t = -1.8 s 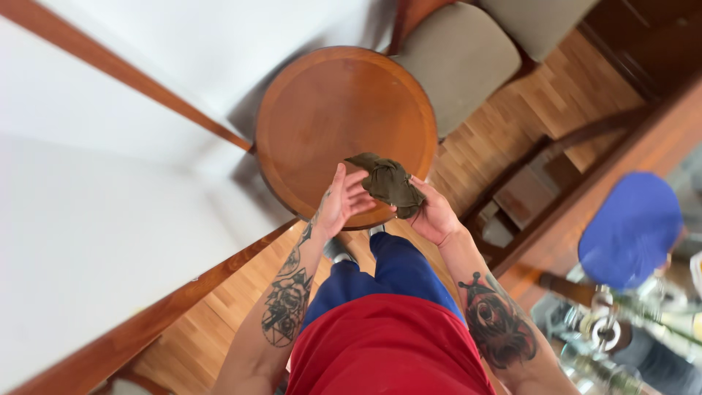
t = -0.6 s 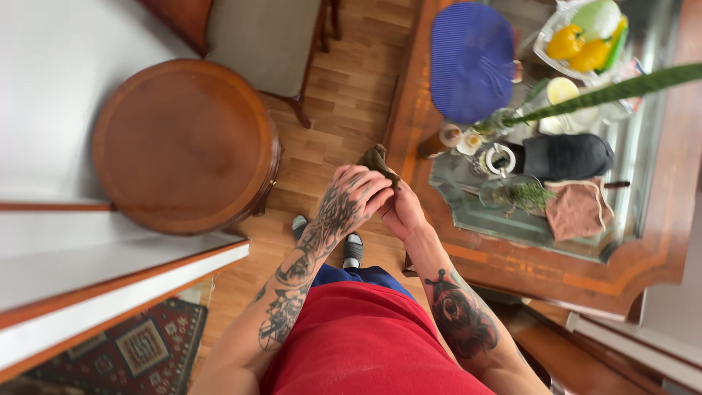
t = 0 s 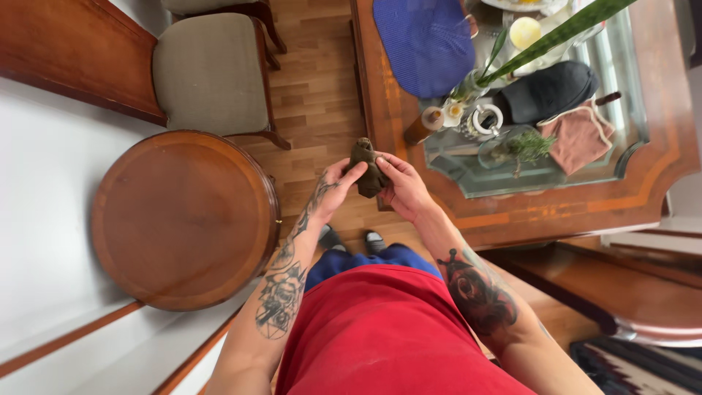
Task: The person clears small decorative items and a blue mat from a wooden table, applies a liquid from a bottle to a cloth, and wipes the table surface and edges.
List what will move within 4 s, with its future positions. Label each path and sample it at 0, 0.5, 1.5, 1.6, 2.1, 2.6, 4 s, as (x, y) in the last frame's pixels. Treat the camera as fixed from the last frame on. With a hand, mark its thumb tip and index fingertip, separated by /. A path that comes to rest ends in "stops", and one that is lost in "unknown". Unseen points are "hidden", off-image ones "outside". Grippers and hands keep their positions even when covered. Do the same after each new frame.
olive green cloth: (366, 169) (370, 128) (369, 88) (363, 86) (347, 89) (343, 93) (337, 94)
brown polish bottle: (423, 125) (423, 125) (399, 88) (394, 89) (396, 84) (397, 73) (388, 65)
left hand: (361, 162)/(365, 158) (368, 118)/(374, 117) (354, 82)/(356, 85) (348, 82)/(351, 83) (332, 85)/(344, 84) (330, 89)/(340, 86) (323, 91)/(331, 86)
right hand: (383, 158)/(371, 154) (413, 122)/(413, 120) (400, 86)/(409, 45) (393, 88)/(402, 44) (383, 90)/(376, 49) (384, 85)/(371, 50) (376, 81)/(357, 49)

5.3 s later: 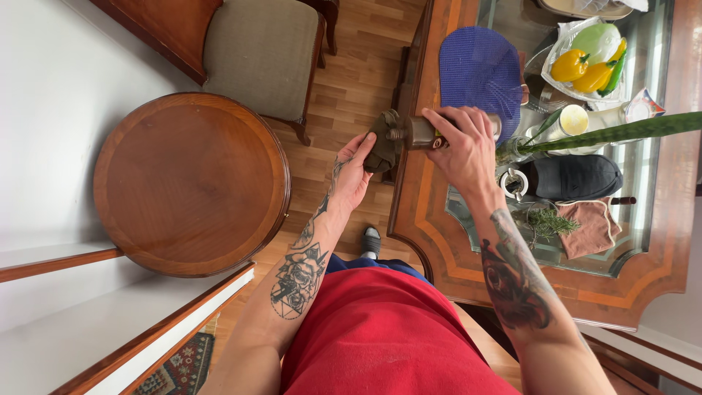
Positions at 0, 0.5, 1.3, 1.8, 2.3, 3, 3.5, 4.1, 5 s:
olive green cloth: (383, 143) (384, 152) (417, 181) (398, 232) (361, 268) (324, 236) (344, 220) (327, 205) (310, 221)
brown polish bottle: (441, 131) (452, 139) (513, 162) (552, 246) (552, 246) hidden hidden hidden hidden
left hand: (369, 136)/(378, 131) (368, 146)/(378, 141) (402, 181)/(411, 170) (385, 234)/(390, 224) (353, 273)/(351, 261) (332, 241)/(321, 237) (341, 233)/(336, 224) (338, 221)/(333, 210) (319, 233)/(313, 222)
right hand: (428, 150)/(428, 110) (431, 154)/(444, 112) (472, 168)/(506, 139) (452, 219)/(460, 198) (409, 255)/(400, 241) (377, 210)/(364, 202) (367, 208)/(357, 201) (366, 206)/(356, 199) (368, 201)/(358, 194)

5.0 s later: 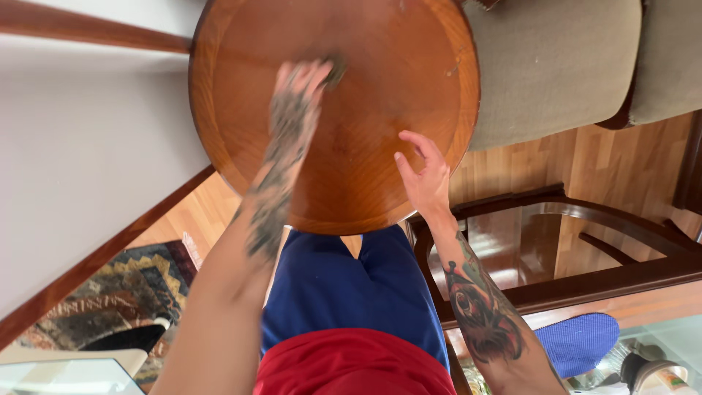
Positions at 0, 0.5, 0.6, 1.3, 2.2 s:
olive green cloth: (330, 71) (321, 103) (320, 69) (356, 19) (394, 140)
left hand: (321, 95)/(332, 77) (315, 116)/(325, 103) (309, 87)/(316, 68) (340, 33)/(349, 15) (370, 145)/(386, 130)
right hand: (399, 155)/(404, 135) (403, 157)/(408, 138) (403, 157)/(408, 137) (409, 148)/(412, 133) (404, 138)/(404, 118)

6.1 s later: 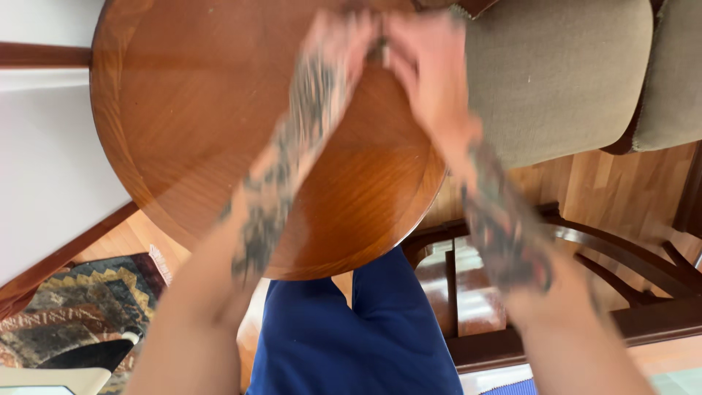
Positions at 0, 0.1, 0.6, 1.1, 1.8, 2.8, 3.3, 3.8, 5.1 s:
olive green cloth: (378, 42) (383, 99) (405, 89) (410, 182) (420, 124) (437, 166) (436, 154) (393, 221) (381, 57)
left hand: (351, 58)/(367, 34) (361, 112)/(374, 91) (382, 101)/(399, 76) (393, 182)/(403, 164) (385, 115)/(415, 116) (421, 169)/(437, 160) (416, 155)/(438, 145) (374, 221)/(393, 209) (354, 64)/(373, 41)
right hand: (394, 65)/(398, 38) (395, 121)/(398, 92) (417, 105)/(419, 79) (419, 190)/(422, 171) (436, 138)/(439, 117) (447, 186)/(455, 165) (443, 171)/(451, 153) (400, 228)/(403, 212) (398, 67)/(395, 38)

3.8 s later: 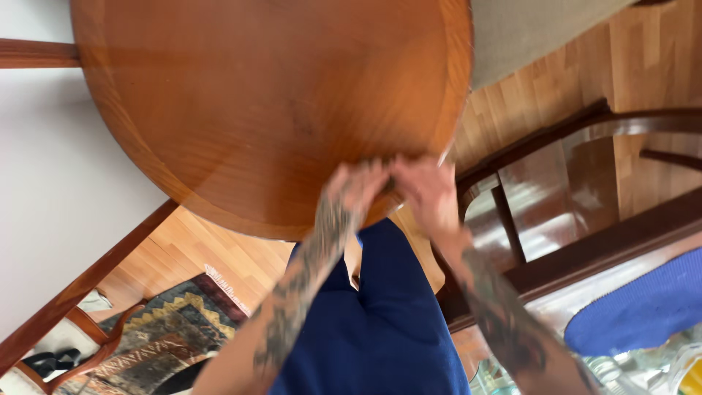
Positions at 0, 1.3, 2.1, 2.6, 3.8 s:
olive green cloth: (388, 176) outside (345, 114) outside (401, 93)
left hand: (368, 181)/(383, 163) (289, 12)/outside (327, 136)/(336, 106) outside (384, 106)/(392, 81)
right hand: (398, 181)/(395, 163) outside (360, 121)/(350, 98) outside (421, 105)/(413, 81)

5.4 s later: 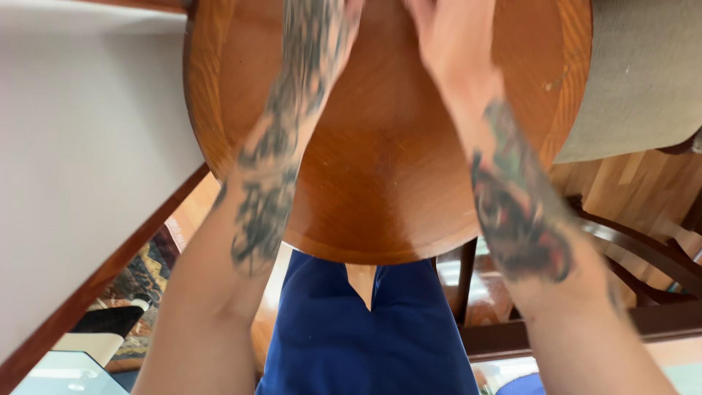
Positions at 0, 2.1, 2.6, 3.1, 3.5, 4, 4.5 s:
olive green cloth: hidden (336, 15) (289, 110) outside (290, 157) (318, 240) (375, 113)
left hand: (346, 64)/(362, 35) (308, 69)/(322, 42) (273, 125)/(281, 101) (247, 19)/outside (277, 162)/(284, 147) (306, 249)/(314, 232) (331, 137)/(350, 114)
right hand: (395, 35)/outside (348, 30)/(349, 2) (303, 125)/(293, 98) (283, 6)/outside (305, 169)/(295, 150) (333, 246)/(323, 233) (384, 135)/(385, 125)

